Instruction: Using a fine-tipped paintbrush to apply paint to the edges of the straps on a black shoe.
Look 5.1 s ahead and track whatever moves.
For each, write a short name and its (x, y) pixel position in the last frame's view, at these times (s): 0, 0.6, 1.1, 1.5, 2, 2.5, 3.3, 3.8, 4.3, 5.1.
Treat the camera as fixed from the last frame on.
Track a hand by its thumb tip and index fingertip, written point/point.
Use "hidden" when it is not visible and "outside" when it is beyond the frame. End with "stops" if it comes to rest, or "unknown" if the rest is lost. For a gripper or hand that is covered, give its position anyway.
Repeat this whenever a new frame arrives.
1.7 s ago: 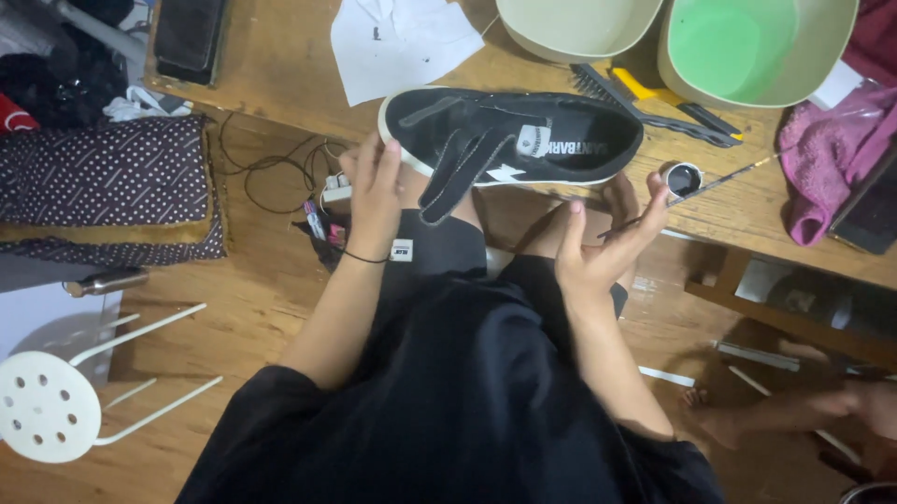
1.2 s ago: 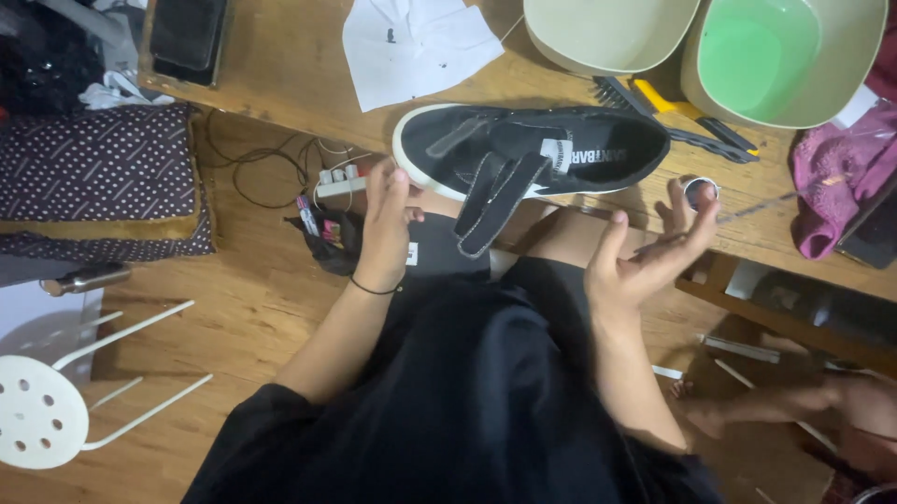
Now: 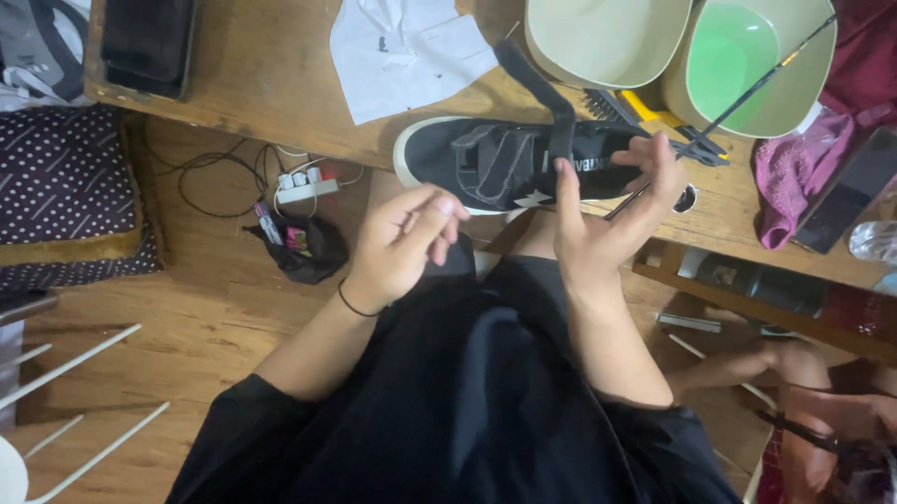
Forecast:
black sneaker with velcro straps: (524, 164) (533, 166) (551, 170) (578, 176) (572, 186) (564, 183) (543, 170) (542, 170) (547, 175) (537, 167)
fine-tipped paintbrush: (726, 113) (719, 119) (722, 112) (717, 118) (695, 124) (714, 153) (676, 137) stops
left hand: (441, 199)/(460, 208) (510, 64)/(513, 25) (528, 108)/(535, 93) (581, 182)/(575, 196) (583, 233)/(594, 224) (572, 239)/(582, 219) (554, 233)/(569, 208) (555, 234)/(564, 206) (475, 211)/(491, 206) (472, 180)/(500, 195)
right hand: (565, 156)/(668, 137) (566, 163)/(661, 143) (568, 166)/(660, 142) (579, 166)/(662, 147) (586, 169)/(653, 146) (616, 195)/(674, 168) (589, 187)/(641, 156) (595, 184)/(642, 153) (593, 180)/(650, 148) (596, 184)/(657, 139)

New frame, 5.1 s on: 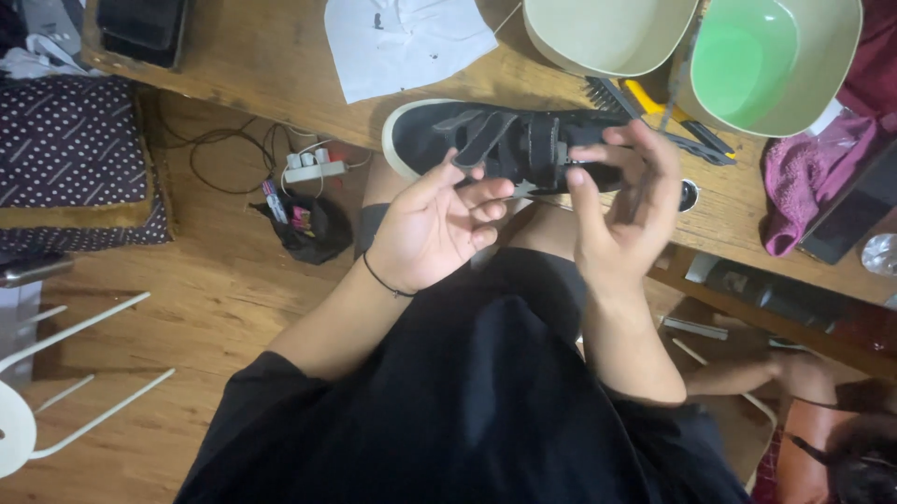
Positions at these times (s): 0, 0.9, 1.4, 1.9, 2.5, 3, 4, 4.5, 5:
black sneaker with velcro straps: (516, 148) (508, 150) (513, 151) (514, 151) (525, 148) (535, 149) (517, 147) (500, 148) (487, 144)
fine-tipped paintbrush: (664, 119) (700, 181) (711, 173) (738, 190) (725, 228) (750, 262) (778, 249) (621, 276) (573, 277)
left hand: (454, 160)/(479, 177) (469, 239)/(505, 209) (447, 248)/(503, 217) (436, 238)/(467, 218) (437, 217)/(447, 220) (450, 223)/(466, 221) (444, 218)/(462, 217) (439, 238)/(480, 189) (441, 242)/(483, 197)
right hand: (576, 169)/(640, 123) (614, 224)/(657, 197) (619, 209)/(666, 185) (654, 213)/(705, 196) (650, 267)/(731, 240) (767, 280)/(756, 275) (789, 268)/(793, 268) (643, 289)/(673, 299) (560, 294)/(591, 285)

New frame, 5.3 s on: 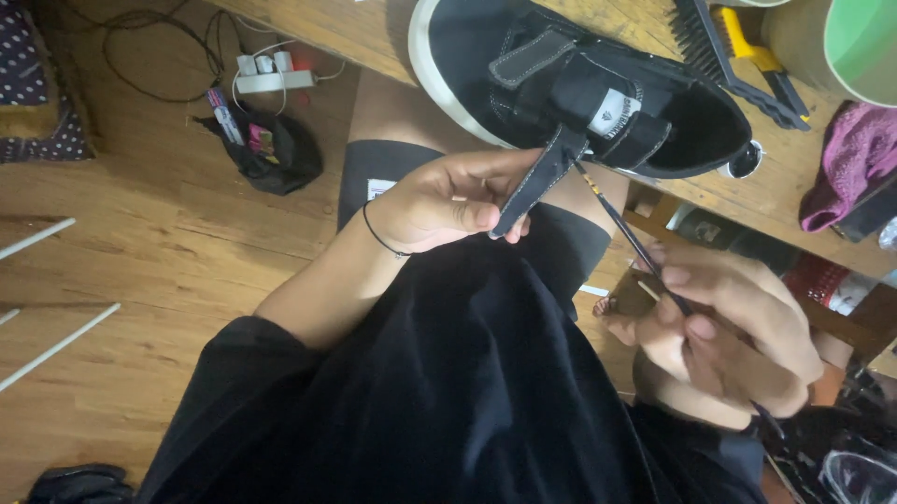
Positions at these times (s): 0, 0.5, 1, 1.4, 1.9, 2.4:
fine-tipped paintbrush: (666, 283) (659, 286) (675, 273) (691, 283) (723, 266) (670, 288)
right hand: (646, 314)/(665, 278) (625, 302)/(728, 324) (684, 292)/(689, 269) (667, 285)/(693, 260) (705, 266)/(711, 251) (695, 326)/(676, 278)

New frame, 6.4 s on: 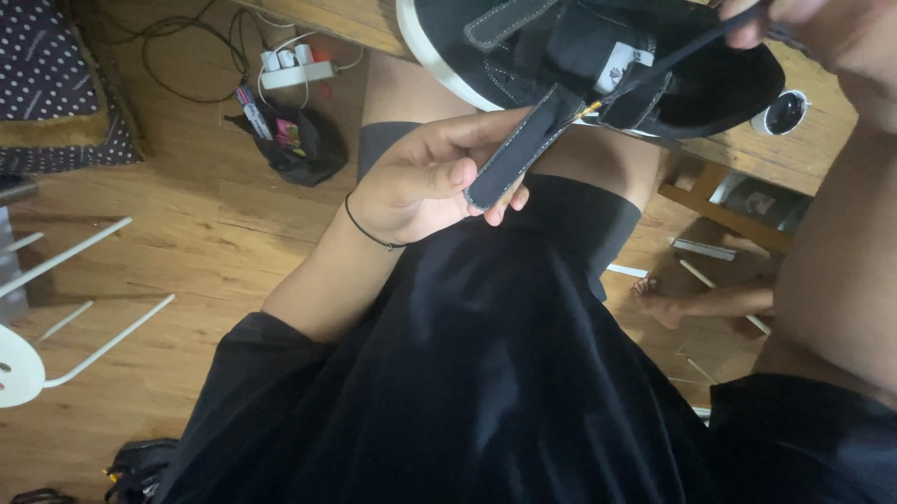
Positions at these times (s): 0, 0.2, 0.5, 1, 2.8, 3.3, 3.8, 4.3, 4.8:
fine-tipped paintbrush: (715, 34) (706, 39) (706, 47) (708, 51) (711, 60) (771, 106) (828, 150) (877, 186) (890, 185)
left hand: (473, 173)/(539, 116) (471, 173)/(537, 119) (468, 172)/(540, 117) (471, 174)/(541, 120) (472, 175)/(545, 115) (475, 197)/(535, 129) (493, 224)/(541, 141) (498, 222)/(540, 162) (499, 219)/(542, 146)
right hand: (748, 9)/(741, 33) (756, 2)/(706, 31) (743, 17)/(708, 43) (755, 18)/(718, 48) (767, 55)/(771, 34) unknown

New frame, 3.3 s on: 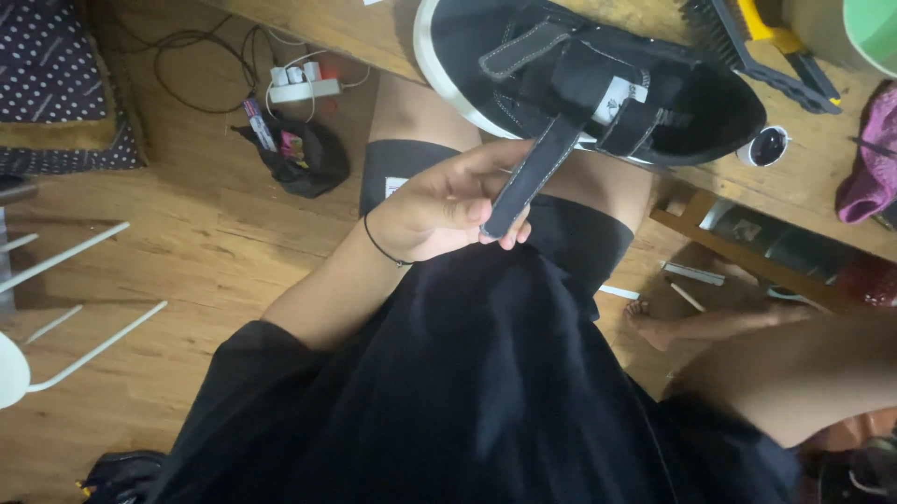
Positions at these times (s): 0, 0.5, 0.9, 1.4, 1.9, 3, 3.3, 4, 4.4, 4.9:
fine-tipped paintbrush: (757, 139) (810, 181) (855, 216) (867, 216) hidden (644, 293) (635, 290) (629, 293) (623, 303) (621, 307)
left hand: (485, 211)/(543, 151) (500, 238)/(547, 162) (506, 235)/(546, 181) (506, 233)/(548, 167) (502, 245)/(553, 185) (514, 256)/(549, 176) (514, 257)/(550, 181) (512, 261)/(541, 172) stops

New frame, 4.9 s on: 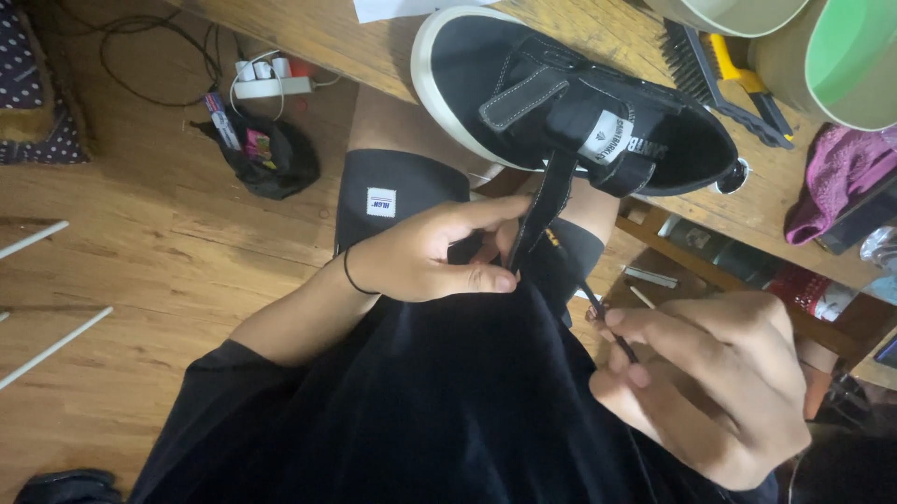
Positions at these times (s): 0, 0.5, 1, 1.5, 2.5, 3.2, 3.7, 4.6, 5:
fine-tipped paintbrush: (626, 350) (642, 339) (640, 347) (727, 227) (667, 102) (667, 99) (671, 105) (688, 100) (705, 96)
left hand: (507, 286)/(538, 203) (506, 287)/(539, 203) (505, 288)/(537, 201) (500, 284)/(543, 202) (467, 257)/(544, 211) stops
right hand: (612, 321)/(620, 346) (617, 307)/(646, 368) (622, 322)/(634, 358) (798, 233)/(773, 245) (678, 60)/(702, 65) (683, 63)/(698, 70) (681, 68)/(690, 79) (679, 76)/(722, 75) (700, 69)/(747, 62)

